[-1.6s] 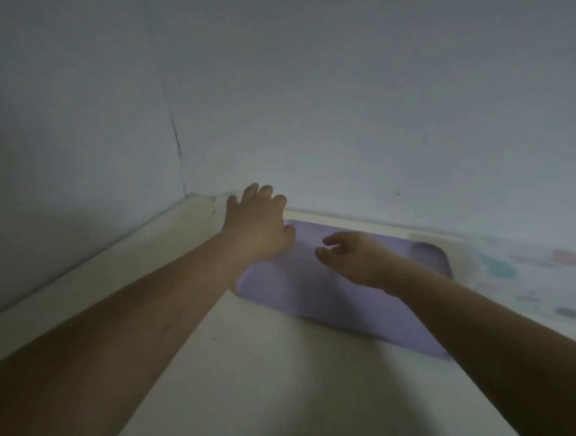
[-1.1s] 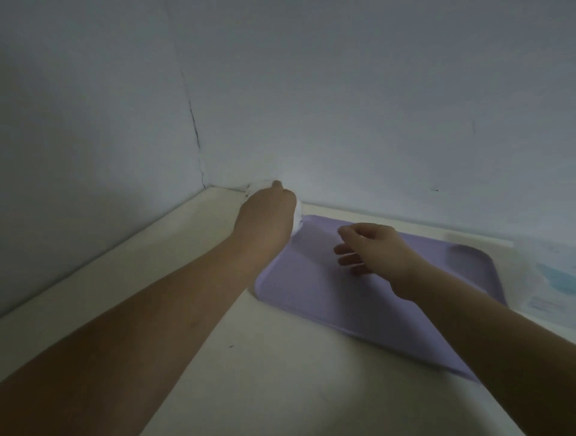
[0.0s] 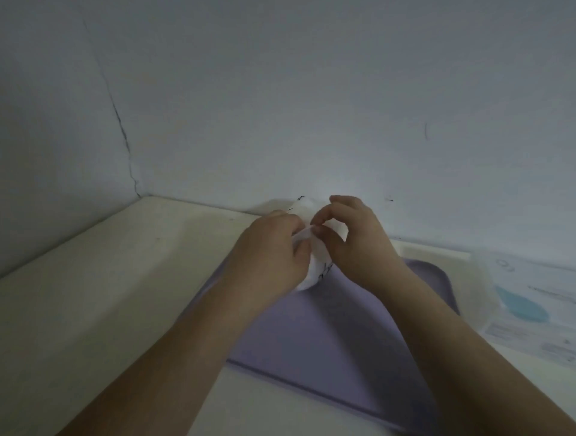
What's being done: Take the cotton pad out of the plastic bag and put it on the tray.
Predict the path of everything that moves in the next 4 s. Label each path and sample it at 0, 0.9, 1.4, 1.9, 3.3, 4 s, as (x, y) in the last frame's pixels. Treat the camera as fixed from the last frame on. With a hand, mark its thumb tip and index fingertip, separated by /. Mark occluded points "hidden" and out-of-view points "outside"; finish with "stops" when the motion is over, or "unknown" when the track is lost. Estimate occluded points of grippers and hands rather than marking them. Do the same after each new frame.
translucent plastic bag with black writing: (312, 254) (318, 239) (315, 250) (322, 244) (333, 252) (383, 234)
pile of white cotton pads: (312, 265) (314, 249) (310, 261) (317, 258) (315, 248) (368, 232)
left hand: (309, 236)/(304, 241) (266, 215)/(277, 192) (310, 184)/(317, 178) (278, 208)/(281, 211) (314, 255)/(292, 226) (384, 211)/(370, 179)
right hand: (320, 232)/(312, 230) (365, 202)/(376, 208) (322, 195)/(322, 194) (390, 176)/(391, 182) (355, 240)/(348, 250) (382, 169)/(361, 196)

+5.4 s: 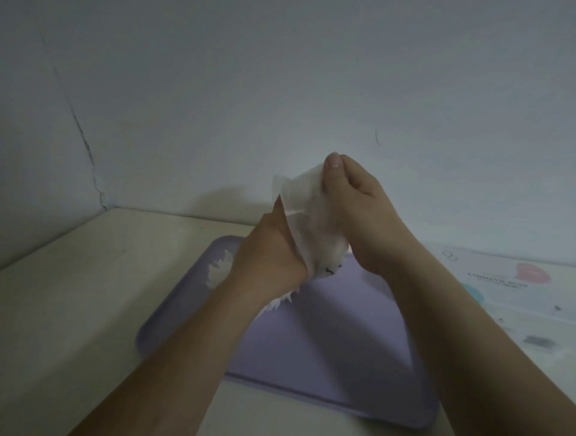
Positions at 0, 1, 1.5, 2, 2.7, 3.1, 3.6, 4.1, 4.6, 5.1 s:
translucent plastic bag with black writing: (313, 220) (342, 181) (315, 195) (317, 196) (349, 187) (328, 178) (339, 187) (341, 187) (379, 178) (358, 169)
pile of white cotton pads: (275, 298) (279, 311) stops
left hand: (296, 260)/(281, 217) (343, 253)/(320, 225) (322, 240)/(305, 195) (325, 227)/(304, 202) (317, 292)/(304, 233) (333, 231)/(301, 170) (326, 242)/(303, 191) (332, 236)/(310, 214) (352, 284)/(339, 218) (320, 212)/(306, 187)
right hand: (331, 156)/(331, 193) (380, 152)/(359, 157) (334, 150)/(311, 175) (320, 161)/(304, 169) (390, 147)/(367, 156) (358, 134)/(327, 149) (395, 148)/(330, 167) (391, 144)/(340, 160) (433, 145)/(397, 153) (441, 139)/(364, 135)

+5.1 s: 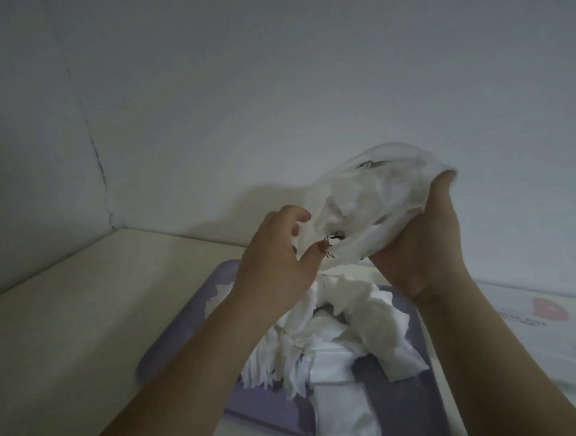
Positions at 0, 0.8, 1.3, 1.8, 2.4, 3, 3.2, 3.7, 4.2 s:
translucent plastic bag with black writing: (364, 200) (352, 206) (396, 209) (370, 200) (356, 219) (328, 231) (341, 222) (336, 219) (255, 226)
left hand: (327, 241)/(312, 216) (341, 244)/(334, 245) (341, 278)/(334, 261) (313, 236)/(308, 201) (302, 231)/(277, 199) (256, 236)/(238, 250) (286, 233)/(262, 220) (349, 299)/(301, 213) (225, 239)/(194, 245)
right hand: (449, 172)/(370, 165) (415, 185)/(360, 196) (468, 182)/(432, 190) (412, 180)/(369, 179) (422, 190)/(414, 205) (404, 202)/(420, 220) (446, 200)/(454, 220) (418, 230)/(422, 245) (350, 221)/(338, 228)

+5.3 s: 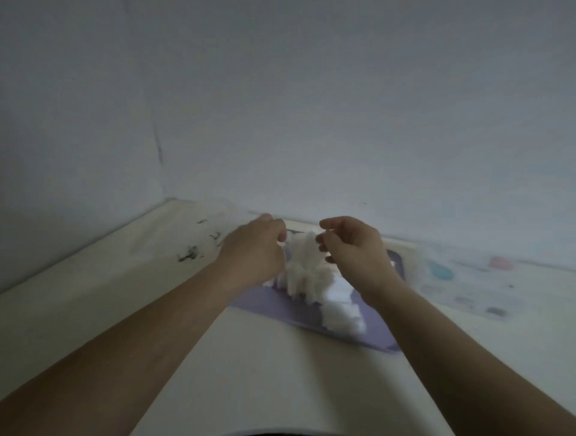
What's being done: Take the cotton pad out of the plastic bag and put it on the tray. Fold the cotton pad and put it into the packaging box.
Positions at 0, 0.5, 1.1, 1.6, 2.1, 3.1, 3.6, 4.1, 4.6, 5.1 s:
clear plastic packaging box with lid: (468, 280) (468, 280) (488, 299) (460, 295) (465, 296) stops
small stack of white cotton pads: (343, 318) (343, 318) (343, 318) (343, 318) (343, 318) (372, 282) (371, 290) (373, 291) (376, 281) (374, 277)
left hand: (277, 245)/(284, 241) (468, 290)/(462, 247) (496, 286)/(460, 265) (430, 247)/(416, 226) (348, 289)/(339, 297) (359, 289)/(369, 282) (352, 281)/(355, 287) (357, 282)/(366, 282) (332, 283)/(326, 258) (312, 284)/(324, 263)
right hand: (331, 235)/(321, 228) (513, 278)/(544, 269) (566, 302)/(536, 304) (532, 308)/(530, 292) (387, 302)/(383, 300) (381, 282)/(379, 265) (377, 283)/(382, 282) (374, 282)/(371, 280) (380, 278)/(377, 278) (380, 273)/(379, 273)

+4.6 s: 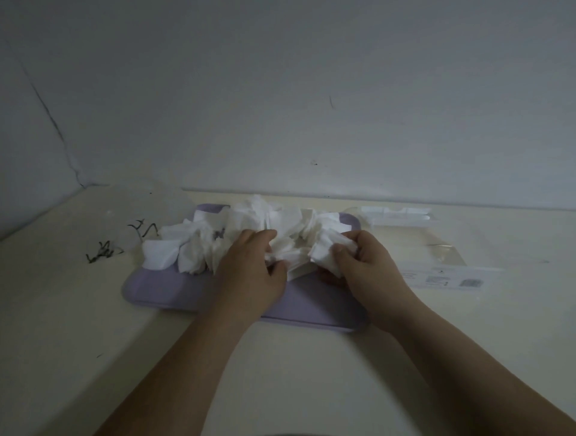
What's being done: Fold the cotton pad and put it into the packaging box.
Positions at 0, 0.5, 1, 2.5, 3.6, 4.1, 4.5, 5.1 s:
small stack of white cotton pads: (331, 250) (328, 247) (332, 248) (319, 253) (316, 262) (314, 261) (339, 245) (340, 247)
small stack of white cotton pads: (286, 252) (286, 254) (285, 236) (312, 251) (314, 261) (312, 260) (338, 244) (338, 247)
small stack of white cotton pads: hidden hidden hidden hidden hidden hidden (290, 259) (291, 238)
left hand: (283, 261)/(275, 233) (261, 265)/(273, 238) (276, 238)/(280, 222) (294, 249)/(287, 247) (313, 283)/(311, 224) (307, 274)/(305, 237) (298, 272)/(283, 261) (283, 237)/(284, 236)
right hand: (335, 247)/(331, 247) (334, 241)/(333, 241) (328, 243)/(327, 240) (342, 236)/(327, 239) (318, 255)/(314, 252) (314, 264)/(312, 257) (336, 245)/(343, 241) (331, 246)/(336, 243)

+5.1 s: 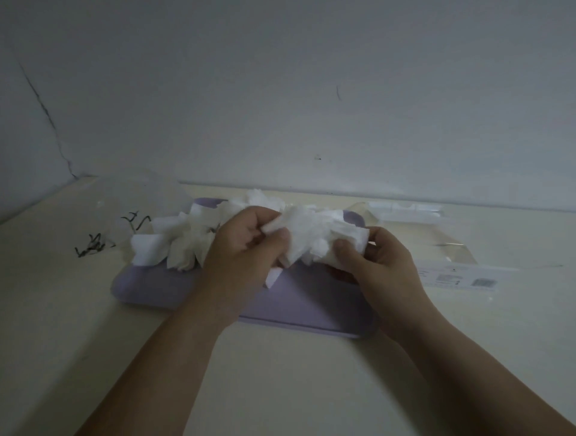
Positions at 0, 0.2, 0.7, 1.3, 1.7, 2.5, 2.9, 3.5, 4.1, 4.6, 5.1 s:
small stack of white cotton pads: (347, 245) (328, 256) (323, 255) (334, 254) (341, 237) (420, 228) (412, 224) (407, 230) stops
small stack of white cotton pads: (345, 244) (326, 256) (321, 255) (332, 254) (340, 237) (419, 228) (411, 224) (407, 230) stops
small stack of white cotton pads: (295, 234) (320, 257) (320, 255) (332, 254) (340, 237) (419, 228) (411, 224) (407, 230) stops
small stack of white cotton pads: hidden hidden hidden hidden hidden (338, 229) (338, 229) (338, 229) (323, 238) (344, 237) (341, 246)
white square cotton pad: hidden hidden hidden hidden hidden (279, 260) (279, 260) hidden hidden (302, 260) (319, 256)
left hand: (287, 232)/(288, 231) (306, 254)/(307, 244) (303, 248)/(293, 237) (311, 262)/(308, 214) (343, 255)/(340, 226) (405, 241)/(405, 240) (406, 246)/(412, 240) (320, 255)/(323, 259) (316, 265)/(301, 275) (305, 257)/(296, 259) (321, 256)/(311, 244)
right hand: (337, 242)/(342, 240) (327, 262)/(322, 247) (322, 250)/(318, 239) (327, 250)/(322, 226) (339, 243)/(325, 240) (401, 238)/(420, 226) (400, 239)/(404, 244) (432, 228)/(401, 202) (340, 248)/(336, 239) (339, 242)/(348, 244) (335, 249)/(334, 242)

